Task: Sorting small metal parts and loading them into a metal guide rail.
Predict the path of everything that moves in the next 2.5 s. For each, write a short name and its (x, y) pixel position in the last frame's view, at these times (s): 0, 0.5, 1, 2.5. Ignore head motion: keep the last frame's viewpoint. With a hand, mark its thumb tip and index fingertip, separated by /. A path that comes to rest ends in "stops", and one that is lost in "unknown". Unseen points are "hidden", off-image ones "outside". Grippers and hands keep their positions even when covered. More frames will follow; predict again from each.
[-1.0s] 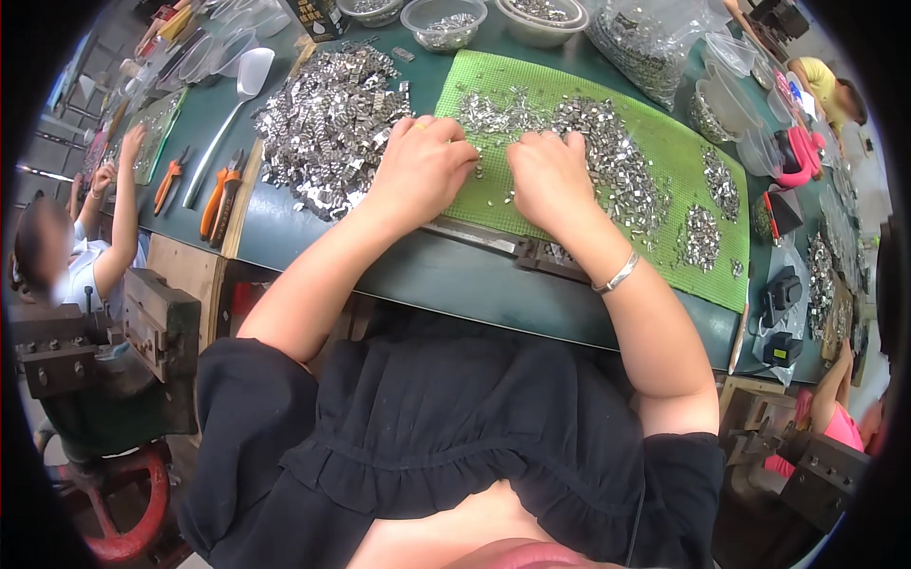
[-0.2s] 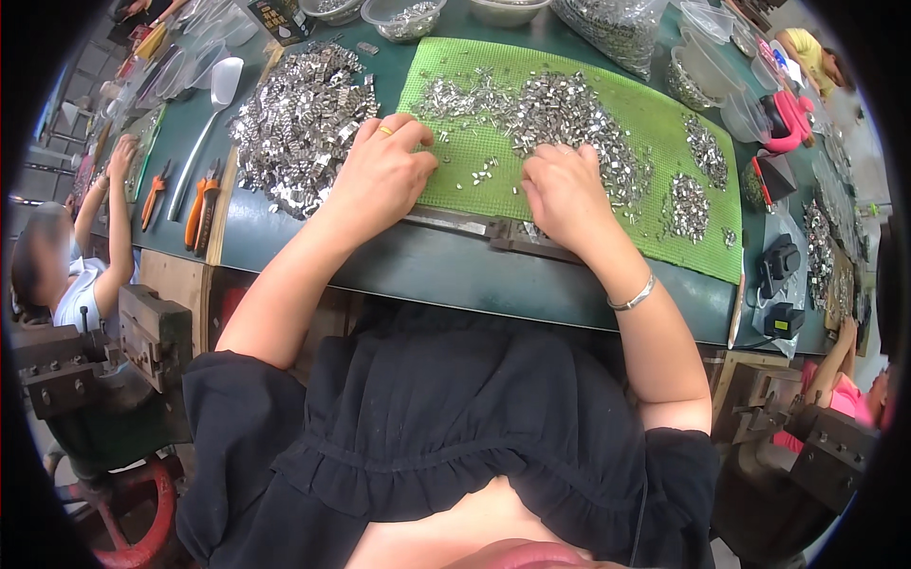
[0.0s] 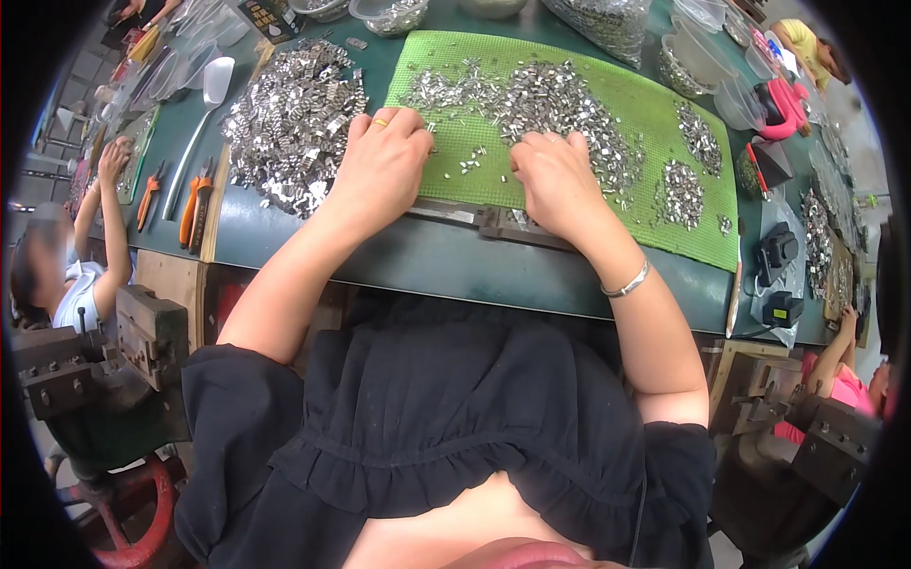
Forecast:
small silver metal link: (431, 148) (539, 221) hidden hidden
small silver metal link: (514, 174) (549, 225) hidden hidden
left hand: (419, 159)/(422, 154) (520, 224)/(526, 219) (500, 220)/(513, 198) (422, 179)/(430, 174)
right hand: (533, 174)/(523, 174) (557, 232)/(558, 224) (556, 229)/(564, 220) (552, 197)/(550, 197)

